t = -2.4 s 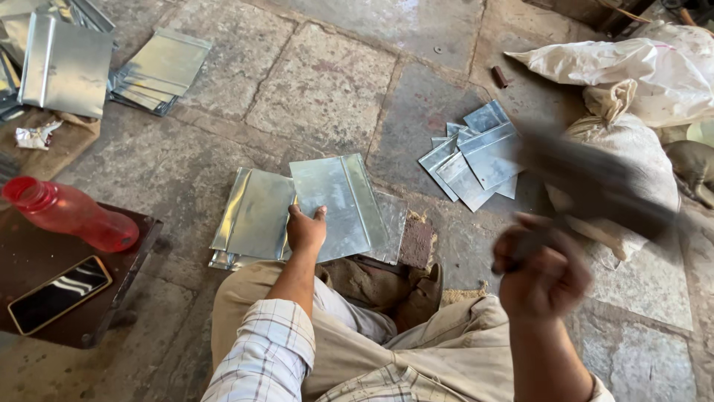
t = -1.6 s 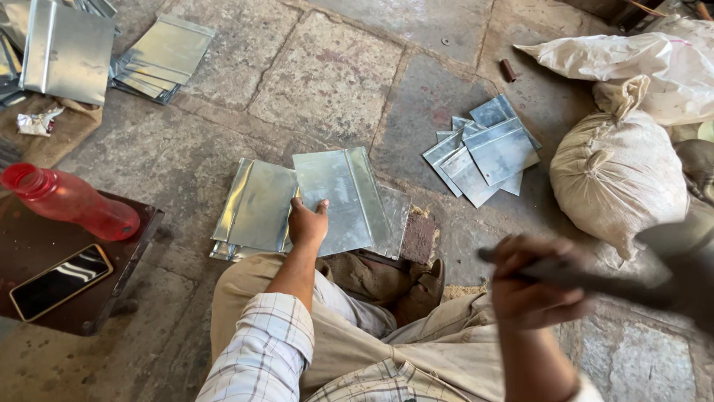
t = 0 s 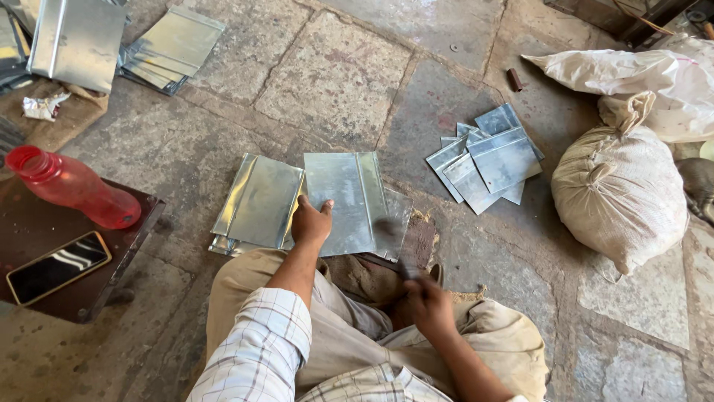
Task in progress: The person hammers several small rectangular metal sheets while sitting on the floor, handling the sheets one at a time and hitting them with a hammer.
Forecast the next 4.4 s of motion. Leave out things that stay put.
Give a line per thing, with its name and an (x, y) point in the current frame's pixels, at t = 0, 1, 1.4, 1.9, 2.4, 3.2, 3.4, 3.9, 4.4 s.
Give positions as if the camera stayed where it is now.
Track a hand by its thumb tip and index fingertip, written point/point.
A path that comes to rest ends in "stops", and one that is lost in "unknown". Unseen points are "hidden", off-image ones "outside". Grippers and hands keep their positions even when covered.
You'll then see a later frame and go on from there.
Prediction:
small steel hammer: (398, 255) (454, 204) (396, 251) (619, 289) (497, 181) (618, 219) (453, 253) (635, 226) (463, 195)
rectangular galvanized metal sheet: (345, 204) (350, 205) (355, 209) (356, 210) (358, 215) (360, 220) (361, 220) (359, 226) (360, 227)
left hand: (331, 202)/(306, 200) (333, 203)/(308, 198) (338, 206)/(313, 198) (338, 207)/(313, 200) (341, 210)/(316, 199) (343, 214)/(320, 205) (343, 215)/(319, 206) (341, 218)/(312, 205) (346, 219)/(312, 202)
right hand: (413, 282)/(412, 269) (465, 249)/(465, 232) (410, 275)/(410, 266) (530, 293)/(536, 270) (498, 233)/(495, 218) (555, 253)/(542, 232) (441, 271)/(440, 270) (549, 255)/(542, 238) (468, 234)/(470, 232)

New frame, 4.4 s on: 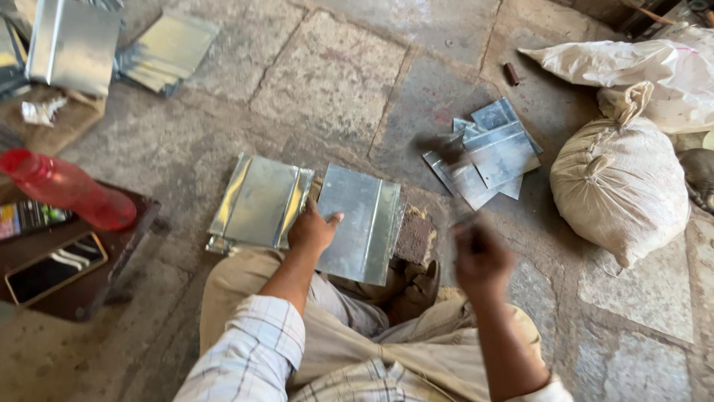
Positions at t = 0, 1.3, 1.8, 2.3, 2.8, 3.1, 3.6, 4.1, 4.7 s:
small steel hammer: (455, 190) (419, 206) (421, 230) (646, 198) (490, 154) (557, 228) (573, 134) (434, 184) (412, 211)
right hand: (460, 229)/(463, 226) (427, 242)/(434, 228) (420, 248)/(419, 248) (547, 230)/(553, 205) (486, 200)/(485, 198) (494, 238)/(497, 224) (550, 190)/(530, 189) (442, 217)/(445, 213) (417, 238)/(420, 231)

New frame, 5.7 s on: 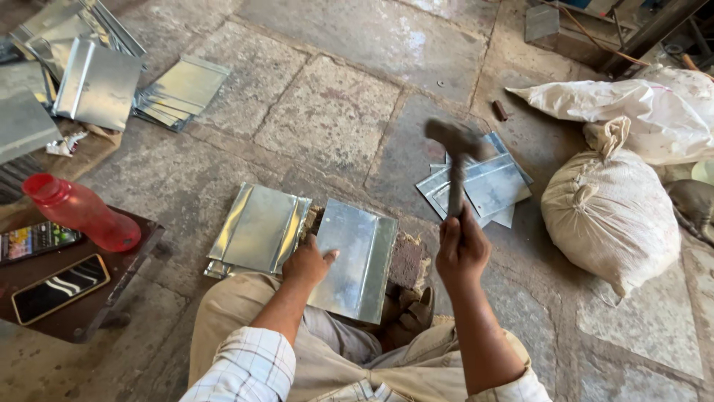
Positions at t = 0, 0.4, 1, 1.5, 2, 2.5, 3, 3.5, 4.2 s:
small steel hammer: (456, 179) (401, 237) (416, 281) (425, 292) (440, 243) (598, 263) (389, 265) (606, 325) (626, 339)
rectangular galvanized metal sheet: (351, 260) (348, 259) (373, 207) (351, 232) (353, 229) (340, 218) (331, 211) (336, 217) (340, 219)
left hand: (338, 252)/(308, 234) (336, 252)/(309, 237) (335, 220)/(328, 215) (312, 223)/(294, 238) (340, 256)/(297, 233) (334, 246)/(304, 240) (332, 243)/(297, 236) (333, 249)/(291, 232) (335, 251)/(295, 231)
right hand: (451, 225)/(457, 207) (413, 263)/(419, 250) (413, 295)/(411, 297) (419, 303)/(416, 305) (430, 278)/(436, 266) (525, 283)/(532, 278) (404, 297)/(406, 286) (517, 308)/(497, 300) (499, 304)/(513, 286)

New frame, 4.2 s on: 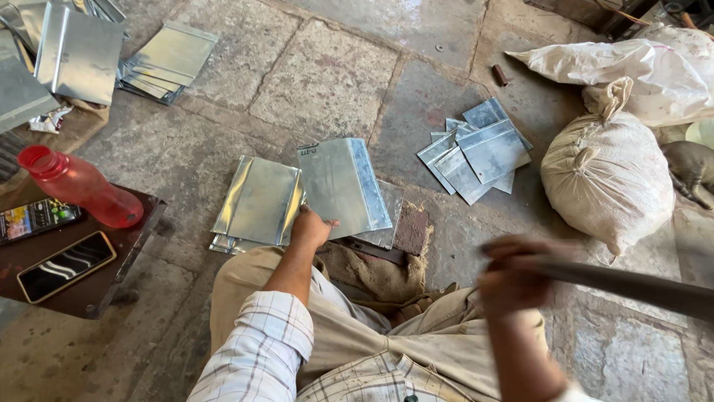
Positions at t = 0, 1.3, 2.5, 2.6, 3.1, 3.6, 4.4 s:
small steel hammer: (636, 288) (613, 168) (427, 211) (478, 172) (400, 236) (663, 271) (588, 278)
rectangular galvanized metal sheet: (343, 190) (349, 200) (355, 202) (354, 204) (357, 204) (354, 210) (355, 215)
left hand: (339, 221)/(298, 203) (340, 232)/(304, 202) (340, 235)/(310, 199) (339, 236)/(310, 199) (338, 241)/(309, 200) (344, 235)/(306, 196) (341, 241)/(311, 198)
right hand: (511, 263)/(525, 244) (571, 210)/(574, 193) (430, 236)/(432, 239) (480, 213)/(482, 213) (415, 254)/(417, 243) (560, 242)/(570, 233) (498, 250)/(499, 236)

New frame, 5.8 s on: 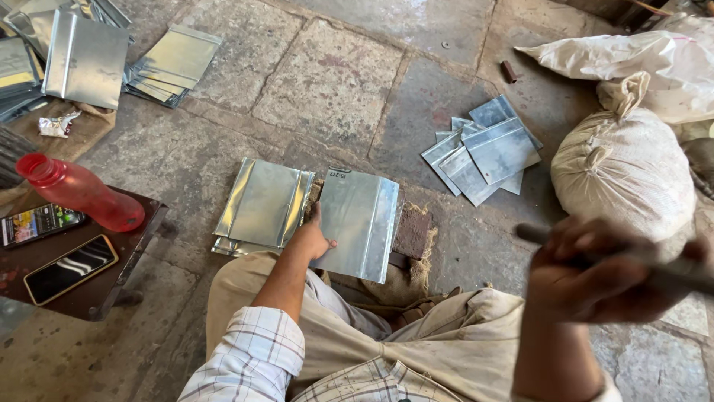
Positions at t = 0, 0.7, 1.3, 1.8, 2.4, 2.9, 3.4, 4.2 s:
small steel hammer: (681, 277) (674, 246) (559, 161) (415, 211) (400, 233) (662, 255) (628, 137) (622, 185)
left hand: (337, 244)/(314, 198) (345, 227)/(312, 200) (338, 230)/(314, 198) (338, 229)/(315, 196) (339, 223)/(314, 198) (335, 225)/(311, 200) (330, 224)/(307, 200) (328, 223)/(306, 201)
right hand: (583, 254)/(599, 243) (587, 252)/(603, 235) (532, 213)/(547, 199) (424, 243)/(428, 238) (424, 250)/(423, 245) (539, 238)/(557, 224) (563, 200)/(570, 194) (510, 218)/(518, 207)

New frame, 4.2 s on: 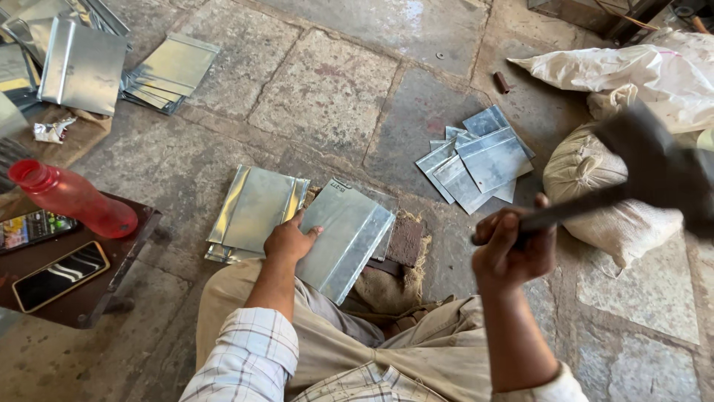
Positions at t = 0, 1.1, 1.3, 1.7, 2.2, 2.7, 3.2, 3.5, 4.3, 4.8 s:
small steel hammer: (608, 195) (478, 176) (405, 217) (451, 187) (413, 228) (387, 246) (410, 226) (409, 241) (429, 258) (430, 250)
rectangular galvanized metal sheet: (343, 239) (348, 236) (348, 237) (349, 233) (349, 229) (342, 218) (328, 209) (325, 206) (357, 193) (349, 223)
left hand: (322, 230)/(301, 208) (327, 227)/(301, 227) (327, 226)/(301, 227) (329, 226)/(303, 229) (329, 222)/(306, 229) (319, 215)/(299, 224) (305, 206)/(287, 214) (303, 204)/(285, 212) (304, 205)/(303, 199) (320, 227)/(307, 232)
right hand: (500, 227)/(508, 216) (452, 219)/(462, 208) (417, 237)/(424, 220) (435, 230)/(444, 215) (412, 262)/(420, 244) (404, 276)/(409, 260) (421, 268)/(426, 254) (413, 272)/(417, 260) (425, 278)/(424, 284) (427, 277)/(433, 273)

